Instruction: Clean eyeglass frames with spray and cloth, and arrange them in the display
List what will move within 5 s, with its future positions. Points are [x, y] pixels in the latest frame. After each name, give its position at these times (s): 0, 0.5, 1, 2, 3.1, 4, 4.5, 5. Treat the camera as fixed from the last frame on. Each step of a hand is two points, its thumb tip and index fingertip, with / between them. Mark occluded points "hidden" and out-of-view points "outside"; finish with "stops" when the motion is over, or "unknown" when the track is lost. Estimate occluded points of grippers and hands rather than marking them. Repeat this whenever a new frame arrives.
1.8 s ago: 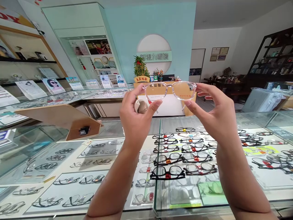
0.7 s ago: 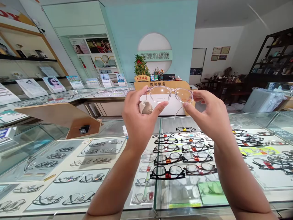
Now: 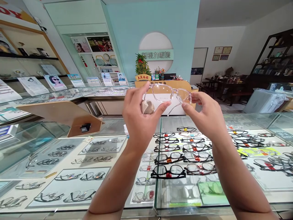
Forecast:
clear pink eyeglasses: [172, 94] [173, 90] [168, 88] [175, 94] [175, 94] [171, 100] [169, 100] [164, 125]
beige cleaning cloth: [147, 107] [147, 107] [145, 105] [148, 109] [150, 110] [162, 126] [143, 105] [147, 122]
left hand: [170, 101]/[155, 84] [169, 101]/[150, 82] [165, 97]/[144, 80] [172, 104]/[143, 81] [167, 95]/[151, 87] [170, 99]/[169, 111] [157, 104]/[149, 109] [149, 127]/[145, 132]
right hand: [183, 104]/[187, 99] [184, 102]/[194, 86] [188, 103]/[195, 72] [206, 85]/[192, 82] [200, 90]/[190, 89] [173, 113]/[171, 111] [170, 110]/[171, 109] [166, 127]/[166, 128]

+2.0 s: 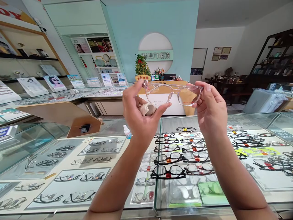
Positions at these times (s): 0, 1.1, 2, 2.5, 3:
clear pink eyeglasses: [174, 95] [174, 94] [170, 100] [168, 100] [164, 125]
beige cleaning cloth: [147, 109] [149, 110] [161, 126] [143, 106] [146, 123]
left hand: [172, 104]/[142, 82] [165, 95]/[150, 88] [169, 99]/[169, 111] [156, 104]/[149, 110] [148, 127]/[144, 133]
right hand: [204, 85]/[191, 83] [199, 90]/[189, 90] [172, 114]/[170, 111] [170, 111]/[170, 110] [166, 127]/[165, 128]

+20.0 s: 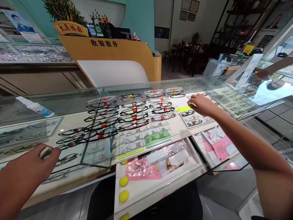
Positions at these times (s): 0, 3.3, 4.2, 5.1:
thin dark-rimmed eyeglasses: hidden [165, 156] [165, 156] [166, 165]
right hand: [188, 104]/[188, 106] [180, 106]/[180, 107] [173, 137]/[174, 136] [168, 166]/[165, 164]

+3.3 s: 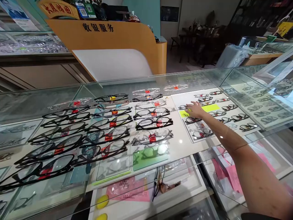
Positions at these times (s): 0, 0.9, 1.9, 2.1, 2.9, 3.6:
thin dark-rimmed eyeglasses: [159, 180] [159, 180] [160, 195] [157, 195] [169, 169] [178, 147]
right hand: [185, 110]/[185, 110] [171, 162]/[173, 159] [162, 198]/[158, 194] [159, 193]/[163, 195] unknown

